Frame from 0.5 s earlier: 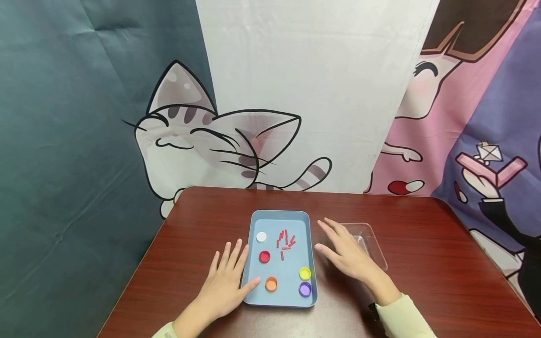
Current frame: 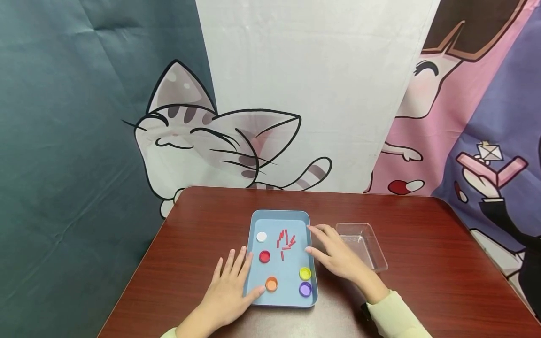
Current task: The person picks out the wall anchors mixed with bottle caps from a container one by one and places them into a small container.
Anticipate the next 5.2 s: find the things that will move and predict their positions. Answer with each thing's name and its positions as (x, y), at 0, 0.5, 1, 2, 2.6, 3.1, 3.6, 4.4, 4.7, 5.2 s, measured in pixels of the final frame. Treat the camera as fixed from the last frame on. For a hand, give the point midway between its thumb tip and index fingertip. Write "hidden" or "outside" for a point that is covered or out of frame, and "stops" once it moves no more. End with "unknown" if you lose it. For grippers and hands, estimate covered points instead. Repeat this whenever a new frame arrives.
red wall anchor: (282, 255) (282, 255) (282, 255) (282, 255) (282, 255) (282, 255) (285, 255) (302, 243) (309, 243) (321, 240)
right hand: (306, 240) (294, 245) (286, 252) (282, 258) (281, 258) (281, 258) (284, 256) (301, 247) (308, 248) (321, 245)

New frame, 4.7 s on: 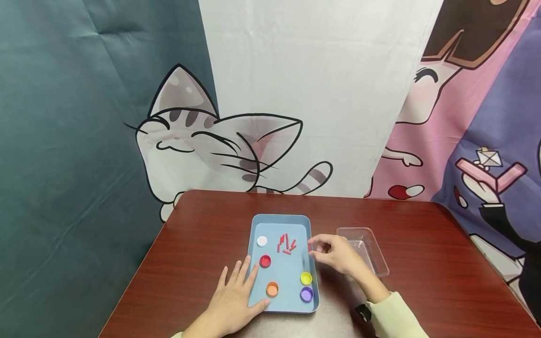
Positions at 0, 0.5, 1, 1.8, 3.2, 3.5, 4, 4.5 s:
red wall anchor: (310, 247) (323, 244) (339, 240) (356, 237) hidden hidden hidden hidden
right hand: (309, 252) (322, 249) (339, 245) (358, 241) (346, 239) (335, 239) (323, 239) (313, 240)

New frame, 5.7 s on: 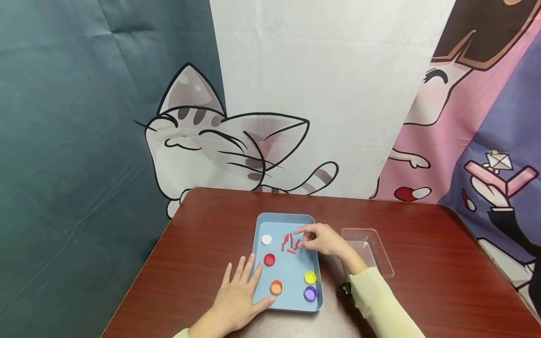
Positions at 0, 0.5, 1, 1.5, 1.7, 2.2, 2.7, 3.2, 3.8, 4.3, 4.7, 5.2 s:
red wall anchor: (291, 252) (291, 252) (291, 252) (291, 251) (291, 251) (291, 253) (290, 251) (291, 252) (297, 247) (313, 245) (325, 245) (341, 244)
right hand: (298, 242) (294, 252) (293, 254) (293, 255) (294, 255) (296, 257) (289, 256) (289, 257) (299, 252) (313, 250) (326, 250) (342, 249)

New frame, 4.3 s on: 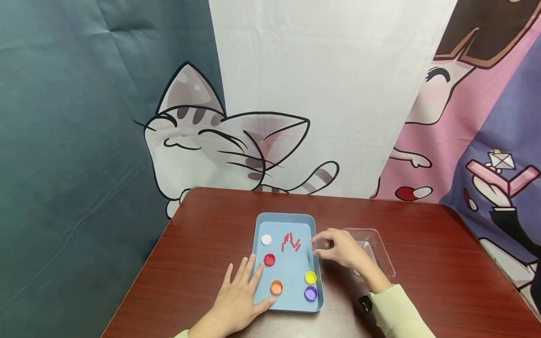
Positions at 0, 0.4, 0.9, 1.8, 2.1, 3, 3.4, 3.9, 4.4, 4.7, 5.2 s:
red wall anchor: (314, 246) (326, 245) (342, 244) (362, 241) (364, 239) (352, 250) stops
right hand: (314, 251) (327, 250) (343, 249) (364, 246) (365, 245) (358, 240) (340, 242) (323, 243) (309, 244) (299, 244) (284, 249)

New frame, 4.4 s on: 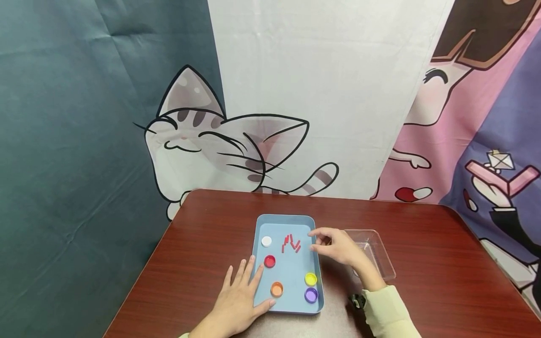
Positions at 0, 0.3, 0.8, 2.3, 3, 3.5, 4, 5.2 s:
red wall anchor: (282, 249) (282, 249) (282, 249) (283, 249) (291, 244) (303, 240) (317, 240) (353, 246)
right hand: (309, 245) (299, 245) (284, 250) (281, 253) (290, 249) (302, 244) (317, 244) (354, 250)

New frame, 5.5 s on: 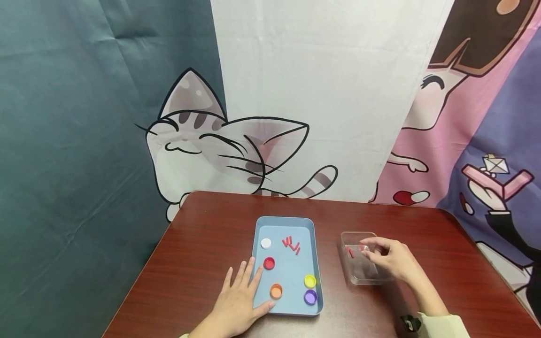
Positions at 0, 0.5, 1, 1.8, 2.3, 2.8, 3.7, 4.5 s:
red wall anchor: (363, 247) (369, 246) (371, 246) (364, 263) stops
right hand: (363, 253) (370, 252) (374, 250) (366, 245) (345, 243) (331, 242) (311, 241) (296, 240)

